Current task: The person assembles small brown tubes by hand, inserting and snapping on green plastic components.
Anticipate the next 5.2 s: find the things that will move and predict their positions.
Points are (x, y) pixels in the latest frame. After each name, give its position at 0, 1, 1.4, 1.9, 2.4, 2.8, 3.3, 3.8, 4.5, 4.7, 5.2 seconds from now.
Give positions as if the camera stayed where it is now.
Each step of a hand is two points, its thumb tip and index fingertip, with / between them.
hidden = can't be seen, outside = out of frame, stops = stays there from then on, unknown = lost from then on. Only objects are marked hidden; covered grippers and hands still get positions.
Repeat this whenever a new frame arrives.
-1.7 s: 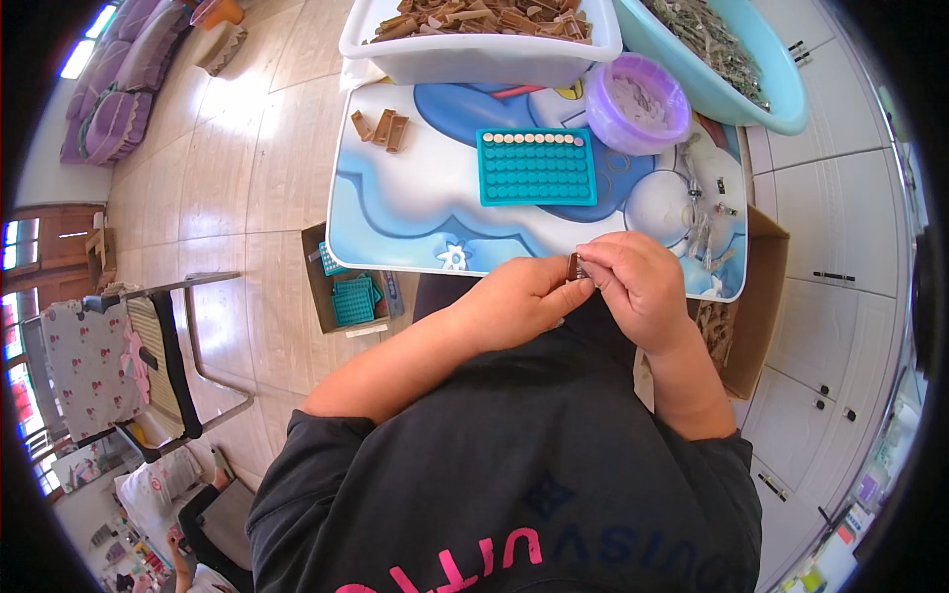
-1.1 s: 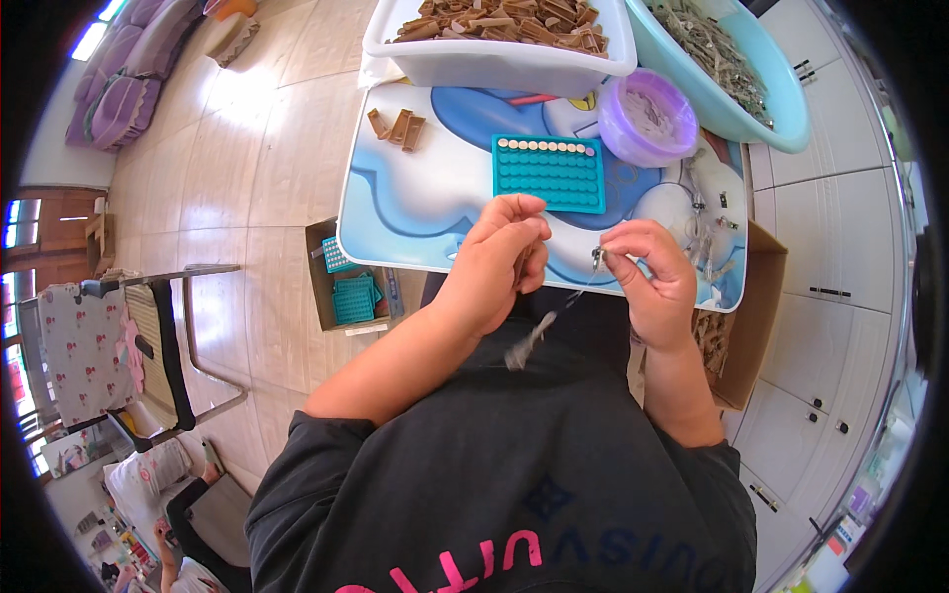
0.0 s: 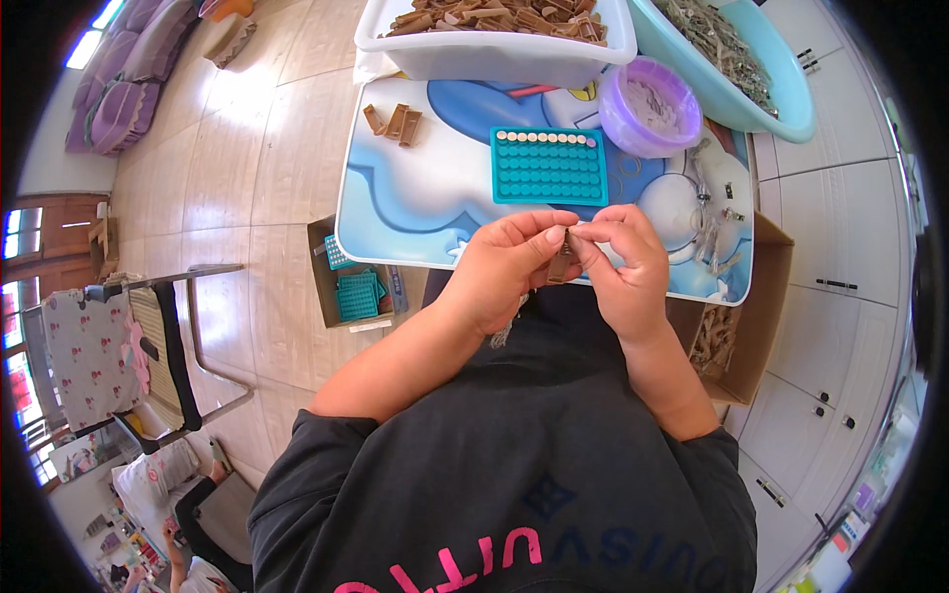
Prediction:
brown plastic half-tube housing: (562, 258) (543, 226) (541, 233) (546, 233) (540, 232) (541, 230) (542, 226) (537, 221) stops
bundled LED wire string with switch: (507, 326) (546, 298) (539, 289) (547, 285) (540, 289) (542, 293) (546, 289) (545, 284) stops
silver button battery: (590, 142) (590, 142) (590, 142) (590, 142) (590, 142) (591, 144) (555, 189) (538, 206) hidden hidden hidden
silver button battery: (552, 138) (552, 138) (552, 138) (552, 138) (552, 138) (552, 138) (552, 138) (552, 138) (532, 192) (526, 196) (537, 203)
left hand: (555, 227)/(576, 220) (529, 204)/(534, 186) (530, 211)/(538, 200) (536, 212)/(545, 200) (530, 209)/(542, 202) (529, 206)/(539, 198) (527, 202)/(540, 198) (525, 200)/(540, 192) stops
right hand: (581, 239)/(584, 232) (549, 268)/(566, 249) (544, 273)/(546, 251) (559, 234)/(561, 218) (600, 155)/(600, 141) (599, 155)/(601, 148) (567, 191)/(573, 184) (560, 189)/(559, 173) (547, 202)/(551, 192) (543, 211)/(542, 195) (554, 143)/(557, 137)

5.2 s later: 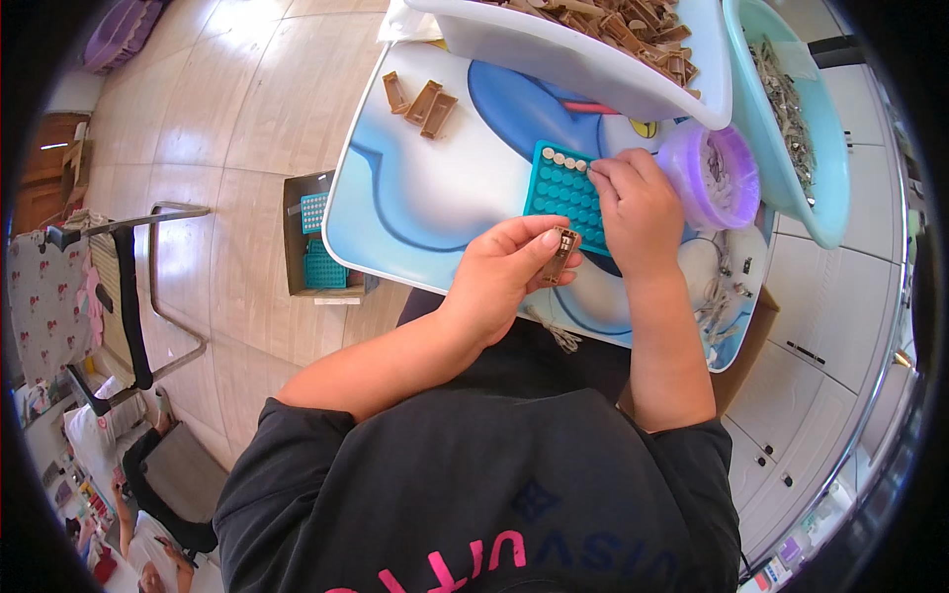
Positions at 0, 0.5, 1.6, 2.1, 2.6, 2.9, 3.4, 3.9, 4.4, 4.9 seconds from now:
brown plastic half-tube housing: (559, 256) (553, 258) (525, 274) (544, 270) (576, 298) (584, 301) (590, 305) (610, 323) (634, 332) (604, 306)
bundled LED wire string with switch: (559, 334) (555, 334) (529, 350) (548, 342) (568, 360) (569, 367) (571, 372) (561, 371) (552, 369) (543, 367)
brown plastic half-tube cover: (437, 116) (437, 116) (431, 122) (587, 218) (619, 291) (597, 309) (598, 308) (613, 323) (636, 330) (608, 305)
silver button battery: (592, 170) (566, 238) hidden hidden hidden hidden hidden hidden hidden hidden
left hand: (548, 231)/(564, 224) (546, 232)/(562, 224) (526, 244)/(539, 249) (545, 231)/(556, 234) (588, 258)/(595, 254) (578, 250)/(613, 262) (580, 258)/(617, 261) (605, 334)/(615, 238) (610, 335)/(614, 307) (604, 289)/(605, 295)
right hand: (596, 176)/(601, 171) (576, 246)/(586, 240) (424, 137)/(423, 81) (565, 245)/(596, 197) (596, 318)/(636, 258) (578, 338)/(627, 274) (576, 342)/(623, 275) (614, 340)/(634, 284) (652, 353)/(657, 310) (636, 306)/(626, 289)

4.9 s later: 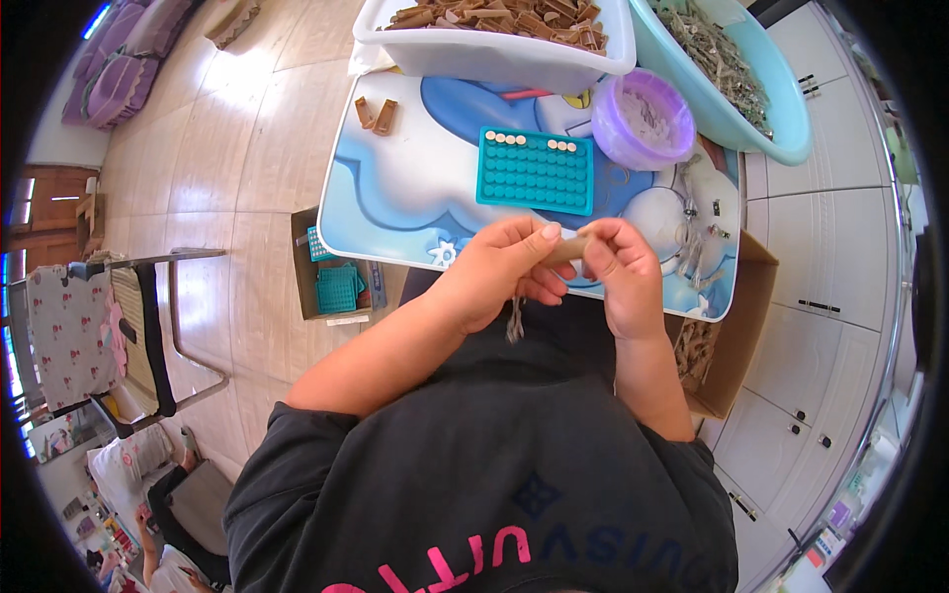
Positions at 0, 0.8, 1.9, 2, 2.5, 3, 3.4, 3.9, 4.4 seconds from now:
brown plastic half-tube housing: (564, 252) (543, 264) (546, 256) (546, 256) (561, 261) (572, 268) (578, 267) (569, 247) (571, 268)
bundled LED wire string with switch: (516, 319) (514, 317) (536, 316) (537, 318) (544, 327) (562, 323) (563, 335) (565, 311) (553, 325)
brown plastic half-tube cover: (565, 249) (545, 263) (547, 256) (547, 256) (561, 261) (573, 268) (578, 267) (570, 247) (573, 266)
small clear plastic tab: hidden hidden (581, 229) (574, 230) (576, 244) (590, 248) (594, 248) hidden hidden
left hand: (556, 234)/(565, 246) (543, 239)/(562, 241) (535, 228)/(564, 228) (535, 227)/(565, 226) (547, 231)/(580, 231) (560, 239)/(589, 239) (565, 236)/(589, 244) (552, 221)/(570, 225) (560, 244)/(565, 235)
right hand: (591, 245)/(583, 236) (639, 116)/(638, 111) (596, 228)/(597, 216) (590, 243)/(594, 237) (578, 253)/(580, 246) (592, 252)/(598, 251) (596, 250)/(601, 250) (573, 261)/(599, 259) (562, 283)/(591, 291)

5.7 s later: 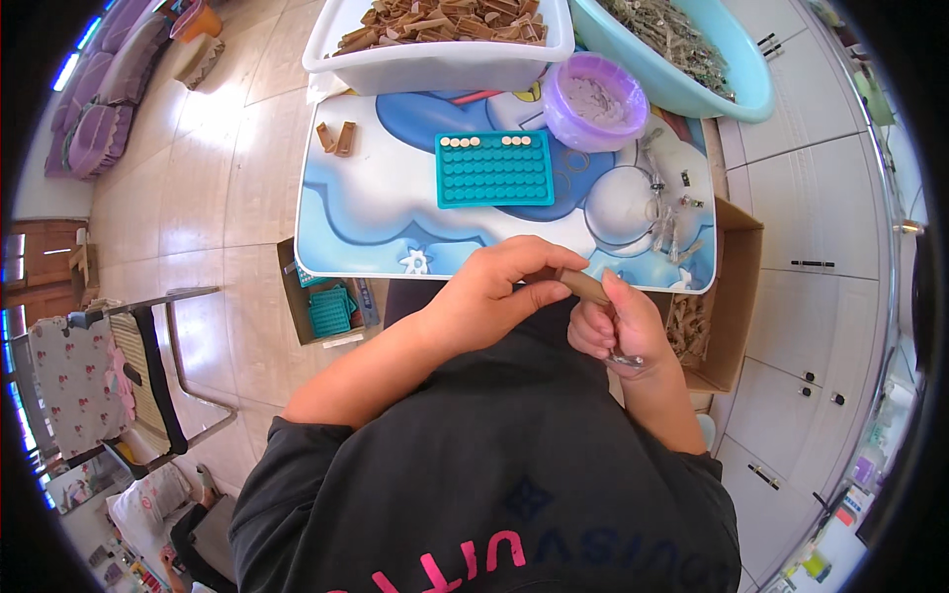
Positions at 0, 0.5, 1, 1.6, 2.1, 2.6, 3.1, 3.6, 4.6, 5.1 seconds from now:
brown plastic half-tube housing: (584, 286) (578, 311) (738, 270) hidden hidden hidden hidden hidden hidden hidden
bundled LED wire string with switch: (624, 357) (584, 369) (693, 335) hidden hidden hidden hidden hidden hidden hidden
brown plastic half-tube cover: (584, 285) (578, 309) (738, 269) hidden hidden hidden hidden hidden hidden hidden
left hand: (561, 293)/(580, 264) (557, 299)/(568, 285) (551, 270)/(564, 249) (392, 161)/(378, 141) outside outside outside/(410, 3) outside/(416, 3) outside outside
right hand: (616, 269)/(610, 329) (569, 327)/(597, 324) (737, 296)/(714, 302) (731, 305)/(736, 304) (730, 101)/(716, 72) outside outside outside outside outside

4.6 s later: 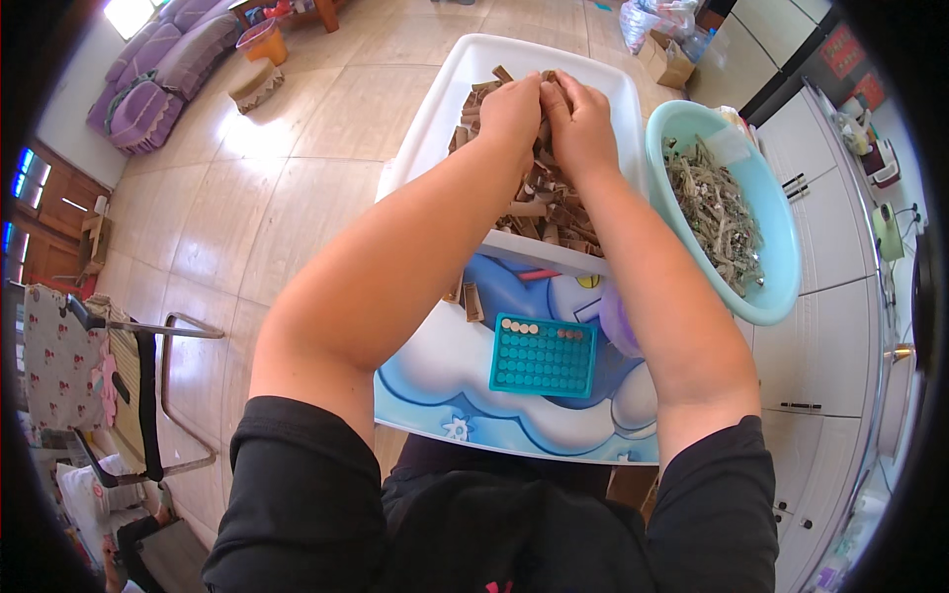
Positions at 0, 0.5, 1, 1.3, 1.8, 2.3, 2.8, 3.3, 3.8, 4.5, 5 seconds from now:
handful of brown plastic half-tubes: (544, 126) (512, 124) (399, 248) (417, 301) (436, 311) stops
teal battery tray: (544, 356) (544, 356) (544, 356) (544, 356) (544, 356) (544, 356) (544, 356) (544, 356) (545, 354) (554, 385) (554, 385)
brown plastic half-tube housing: hidden hidden hidden hidden hidden hidden hidden (434, 375) (492, 402) (486, 427) (521, 435)
left hand: (534, 75)/(542, 87) (493, 88)/(510, 89) (363, 241)/(396, 209) (383, 294)/(399, 271) (402, 282)/(416, 270) (423, 346)/(410, 296) (417, 376)/(407, 329) (442, 395)/(436, 360) (490, 391)/(486, 361) (485, 410)/(478, 382) (520, 419)/(526, 407)
right hand: (543, 87)/(559, 76) (505, 102)/(520, 78) (376, 283)/(385, 223) (400, 326)/(407, 281) (465, 286)/(469, 249) (497, 279)/(482, 264) (469, 362)/(472, 348) (485, 386)/(496, 376) (560, 411)/(571, 384) (595, 432)/(605, 415) (686, 375)/(697, 364)

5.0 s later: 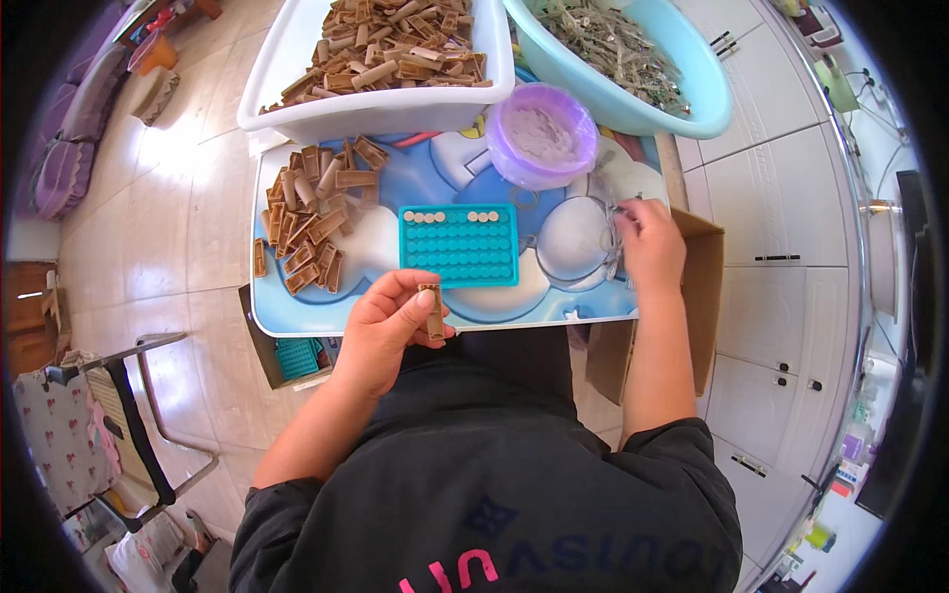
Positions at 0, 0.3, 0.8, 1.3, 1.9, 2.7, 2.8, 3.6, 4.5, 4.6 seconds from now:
brown plastic half-tube housing: (432, 310) (430, 328) (456, 309) (434, 355) (438, 334) hidden hidden (446, 331) stops
bundled LED wire string with switch: (609, 193) (667, 177) (481, 307) (473, 348) (477, 340) (463, 363) (459, 376) (441, 379) (434, 385) (437, 387)
left hand: (421, 290)/(431, 278) (430, 285)/(452, 285) (502, 311)/(491, 269) (444, 364)/(449, 351) (476, 348)/(481, 330) (402, 291)/(434, 279) (392, 272)/(426, 265) (423, 294)/(465, 289) (438, 307)/(459, 285) (438, 307)/(461, 286)
right hand: (623, 217)/(633, 203) (670, 202)/(667, 192) (529, 301)/(516, 297) (519, 310)/(518, 309) (492, 338)/(490, 324) (492, 313)/(497, 309) (487, 333)/(493, 327) (458, 318)/(465, 310) stops

